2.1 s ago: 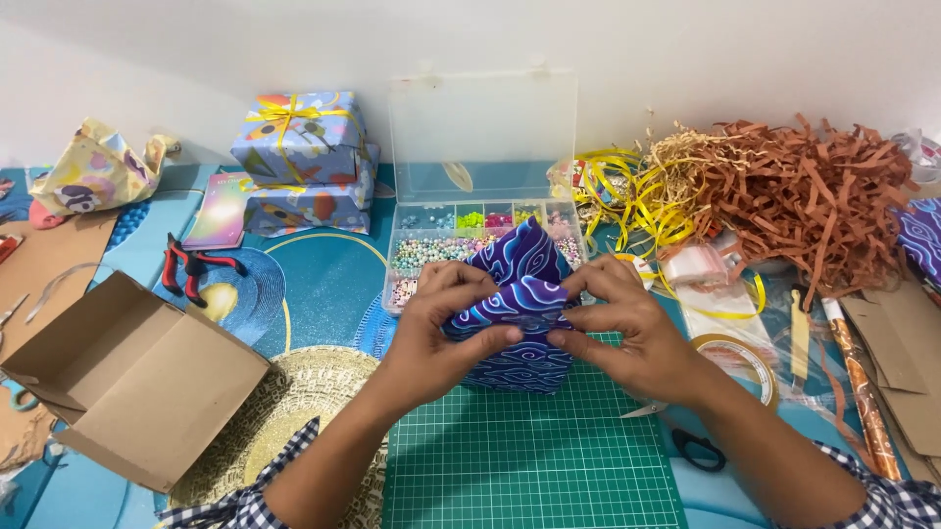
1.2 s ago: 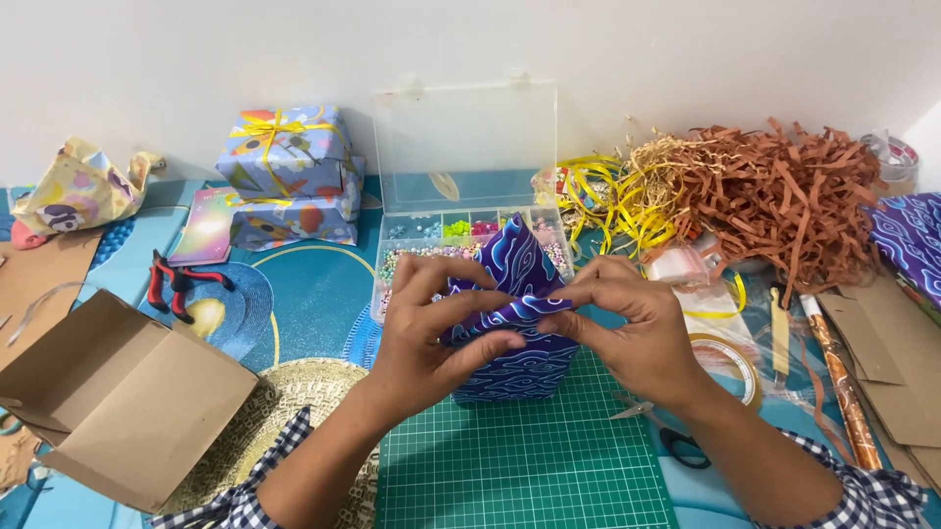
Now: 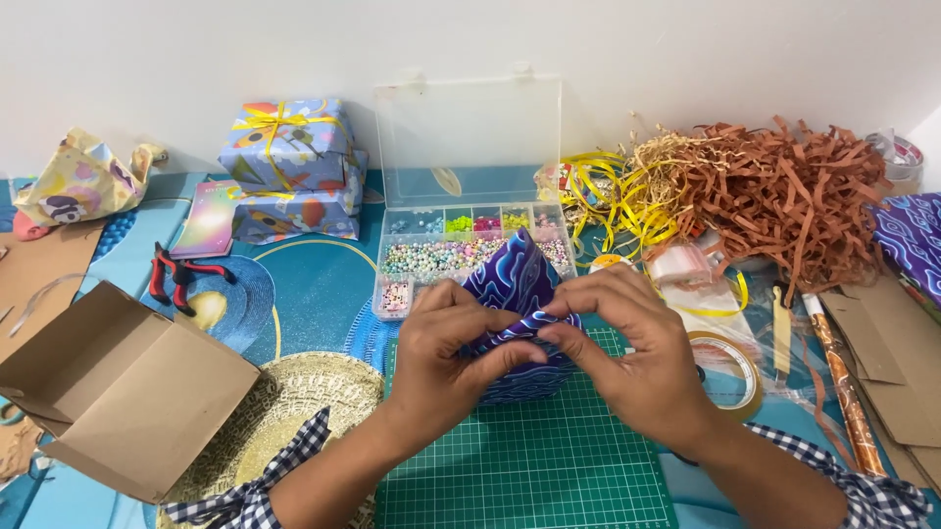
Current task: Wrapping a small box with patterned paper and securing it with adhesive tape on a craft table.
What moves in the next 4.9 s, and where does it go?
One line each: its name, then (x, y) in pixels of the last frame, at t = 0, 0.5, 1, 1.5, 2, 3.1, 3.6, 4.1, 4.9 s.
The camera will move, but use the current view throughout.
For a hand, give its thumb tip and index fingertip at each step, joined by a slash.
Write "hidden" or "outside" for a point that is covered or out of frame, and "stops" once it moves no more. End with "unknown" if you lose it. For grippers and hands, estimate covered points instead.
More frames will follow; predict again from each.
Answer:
left hand: (539, 360)/(521, 324) (509, 363)/(501, 339) (497, 327)/(447, 240) (502, 331)/(493, 274) (506, 327)/(492, 266) (503, 331)/(500, 281) (493, 323)/(499, 279) (496, 341)/(492, 286) (477, 312)/(499, 290)
right hand: (547, 334)/(547, 314) (532, 351)/(538, 314) (536, 303)/(529, 294) (529, 308)/(546, 293) (541, 296)/(541, 322) (524, 304)/(558, 271) (526, 310)/(522, 269) (500, 306)/(496, 282) (499, 292)/(506, 238)

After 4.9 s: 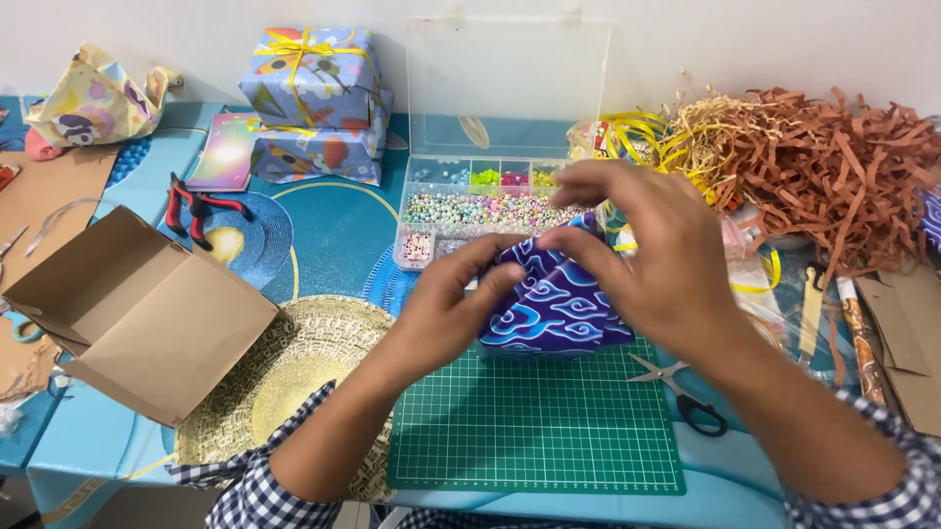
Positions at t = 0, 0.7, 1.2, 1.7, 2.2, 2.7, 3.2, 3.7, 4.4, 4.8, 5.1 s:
small box in purple patterned wrapping paper: (556, 298) (547, 300) (556, 305) (557, 306) (559, 308) (558, 302) (551, 307) (550, 309) stops
left hand: (515, 268)/(536, 248) (543, 261)/(557, 241) (544, 288)/(573, 253) (556, 280)/(565, 252) (548, 288)/(564, 234) (560, 278)/(564, 235) (559, 278)/(562, 243) (564, 288)/(572, 246) (551, 286)/(568, 262) (560, 286)/(569, 262) (543, 289)/(563, 261)
right hand: (547, 247)/(557, 190) (571, 297)/(577, 280) (562, 295)/(568, 276) (585, 296)/(591, 234) (588, 286)/(580, 261) (568, 281)/(595, 264) (569, 267)/(592, 272) (571, 272)/(594, 273) (577, 278)/(571, 282) (564, 281)/(567, 275) (566, 311)/(561, 278)

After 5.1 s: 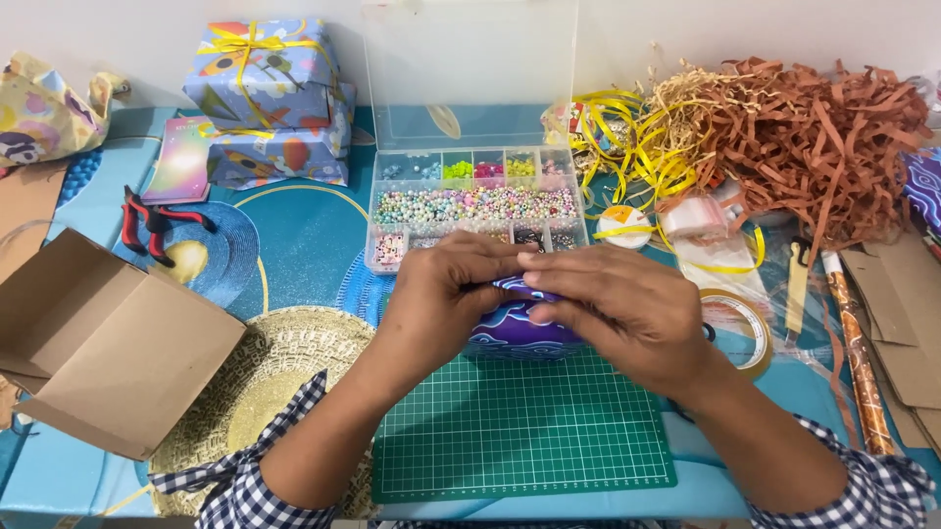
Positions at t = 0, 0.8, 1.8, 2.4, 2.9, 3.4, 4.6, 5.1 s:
small box in purple patterned wrapping paper: (522, 319) (537, 307) (527, 308) (530, 294) (537, 289) (540, 293) (531, 272) (528, 284)
left hand: (514, 289)/(532, 259) (500, 297)/(528, 262) (506, 358)/(526, 310) (503, 358)/(524, 328) (542, 344)/(522, 209) (540, 340)/(502, 200) (549, 338)/(535, 304) (541, 330)/(508, 231)
right hand: (534, 316)/(527, 281) (585, 294)/(556, 265) (539, 398)/(530, 295) (572, 367)/(532, 341) (559, 367)/(540, 331) (537, 333)/(543, 281) (573, 344)/(547, 303) (543, 325)/(555, 310)

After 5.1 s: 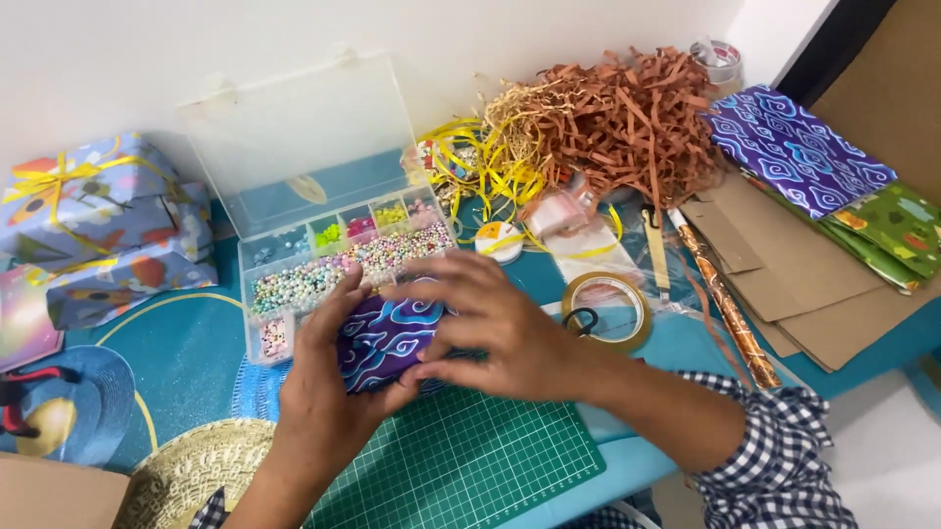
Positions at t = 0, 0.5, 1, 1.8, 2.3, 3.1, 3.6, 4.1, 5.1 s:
small box in purple patterned wrapping paper: (391, 341) (409, 387) (382, 419) (382, 408) (398, 405) (419, 431) stops
black-handled scissors: (579, 325) (579, 325) (579, 325) (579, 325) (579, 325) (602, 369) (591, 355) (579, 381) (575, 396)
roll of clear adhesive tape: (606, 312) (606, 312) (606, 312) (606, 312) (606, 312) (606, 312) (606, 312) (563, 334) (564, 343)
left hand: (424, 377)/(356, 297) (445, 413)/(374, 377) (471, 517)/(487, 506) (454, 479)/(413, 442) (452, 466)/(442, 423) (459, 367)/(462, 353) (469, 353)/(484, 331) (527, 331)/(524, 317) (504, 322)/(505, 318)
right hand: (416, 375)/(425, 356) (460, 417)/(385, 317) (453, 478)/(417, 447) (442, 463)/(415, 447) (492, 508)/(451, 444) (619, 380)/(602, 348) (603, 357)/(595, 336) (585, 382)/(593, 364) (592, 398)/(593, 375)

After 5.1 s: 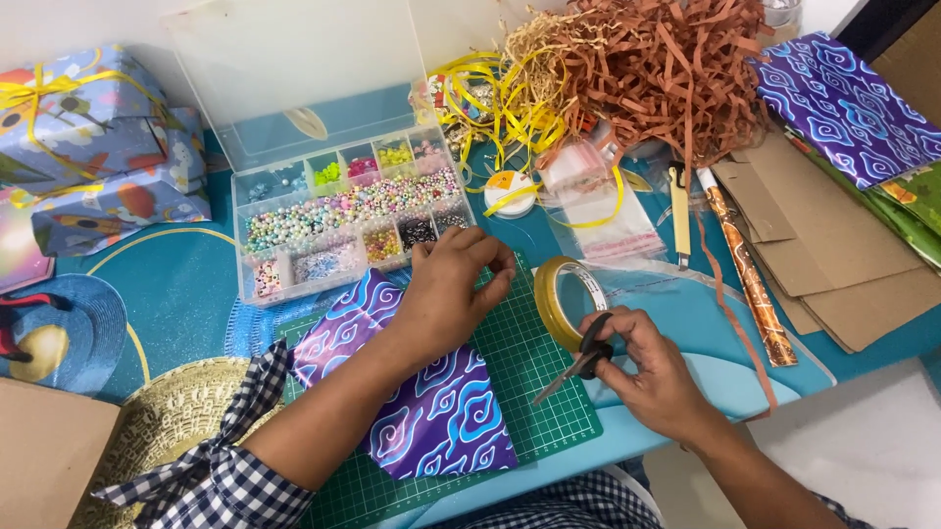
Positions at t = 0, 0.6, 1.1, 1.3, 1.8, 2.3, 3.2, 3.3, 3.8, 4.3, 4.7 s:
black-handled scissors: (582, 360) (622, 330) (611, 299) (608, 295) (597, 293) (608, 290) (628, 286) (630, 278) (631, 259) stops
roll of clear adhesive tape: (572, 304) (582, 315) (585, 317) (586, 318) (585, 319) (577, 316) (619, 272) stops
left hand: (511, 277)/(512, 273) (528, 300)/(529, 295) (526, 309)/(529, 303) (527, 311)/(532, 303) (527, 311)/(532, 305) (524, 310)/(526, 301) (528, 284)/(530, 279) (525, 276)/(528, 270) (527, 271)/(522, 253) (526, 267)/(516, 242) (519, 265)/(512, 236)
right hand: (596, 362)/(599, 338) (637, 355)/(643, 329) (649, 320)/(681, 291) (648, 317)/(678, 285) (634, 314)/(658, 281) (635, 305)/(676, 289) (636, 322)/(643, 272) (641, 311)/(655, 260) (649, 285)/(657, 231) (537, 277)/(539, 266) (557, 326)/(560, 323)

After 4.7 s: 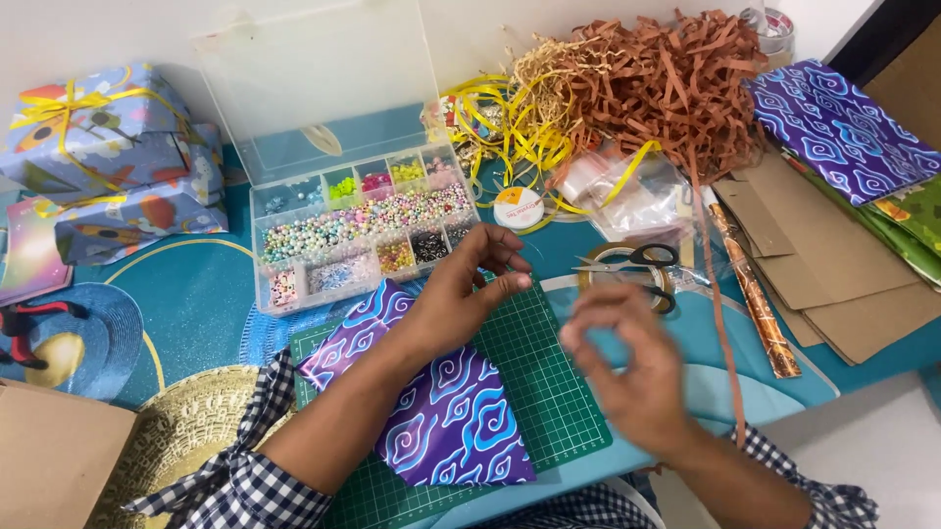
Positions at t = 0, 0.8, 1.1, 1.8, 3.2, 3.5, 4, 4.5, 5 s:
small box in purple patterned wrapping paper: (426, 392) (415, 401) (411, 412) (449, 362) (442, 384) (452, 381) (449, 379) (457, 363) (464, 344)
left hand: (527, 280)/(520, 251) (446, 489)/(328, 379) (438, 479)/(329, 362) (399, 360)/(376, 307) (408, 381)/(411, 328) (418, 388)/(436, 343) (404, 388)/(436, 377) (455, 430)/(446, 354) (454, 409)/(460, 370)
right hand: (565, 338)/(568, 335) (510, 433)/(481, 382) (519, 430)/(483, 387) (493, 307)/(472, 239) (546, 487)/(505, 400) (544, 484)/(513, 394) (490, 442)/(507, 385) (526, 466)/(530, 395) (508, 469)/(526, 422)

